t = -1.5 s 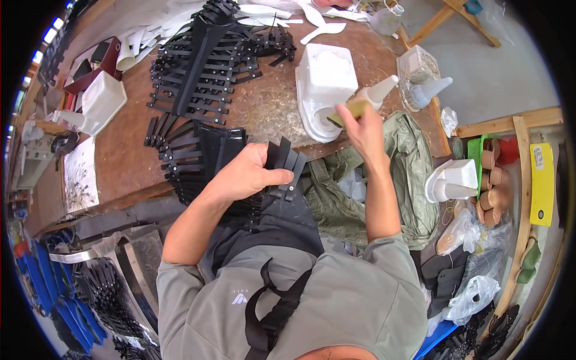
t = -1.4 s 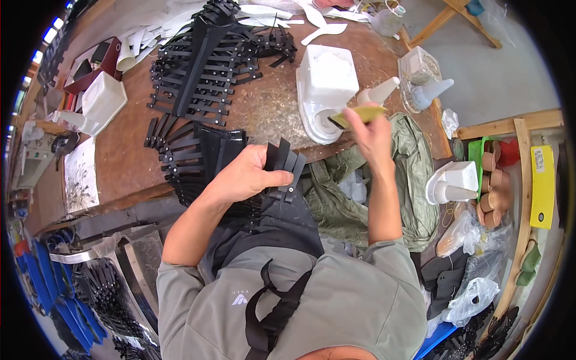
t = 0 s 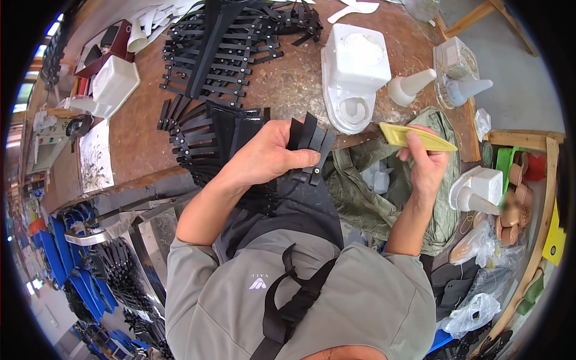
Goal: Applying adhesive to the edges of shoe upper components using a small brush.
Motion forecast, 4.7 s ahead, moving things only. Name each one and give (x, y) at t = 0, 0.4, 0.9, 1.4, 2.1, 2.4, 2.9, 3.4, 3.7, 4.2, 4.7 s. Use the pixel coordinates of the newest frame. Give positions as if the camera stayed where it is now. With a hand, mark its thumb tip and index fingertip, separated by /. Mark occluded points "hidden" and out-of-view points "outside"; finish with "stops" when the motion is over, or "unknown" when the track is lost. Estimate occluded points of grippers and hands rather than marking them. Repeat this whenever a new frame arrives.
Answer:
yellow glue brush: (416, 138) (389, 145) (381, 141) (391, 129) (364, 115) (367, 110) (384, 141) (374, 100) stops
black strappy shoe upper: (232, 137) (232, 136) (231, 137) (228, 138) (227, 139) (227, 138) (228, 140) (230, 143) (221, 147) (216, 153) (174, 174)
left hand: (319, 161)/(320, 154) (319, 159)/(320, 154) (320, 163)/(320, 158) (323, 166)/(324, 156) (325, 162)/(324, 157) (328, 161)/(326, 154) (320, 158)/(320, 155) (311, 156)/(310, 148) (296, 147)/(297, 138) (266, 200)/(253, 160) (192, 231)/(217, 217)
right hand: (407, 134)/(405, 128) (377, 144)/(375, 135) (367, 141)/(365, 131) (376, 130)/(371, 120) (351, 117)/(347, 111) (348, 117)/(345, 108) (374, 141)/(372, 130) (367, 101)/(371, 99) (375, 122)/(393, 111) (246, 153)/(243, 144) (203, 174)/(190, 155)

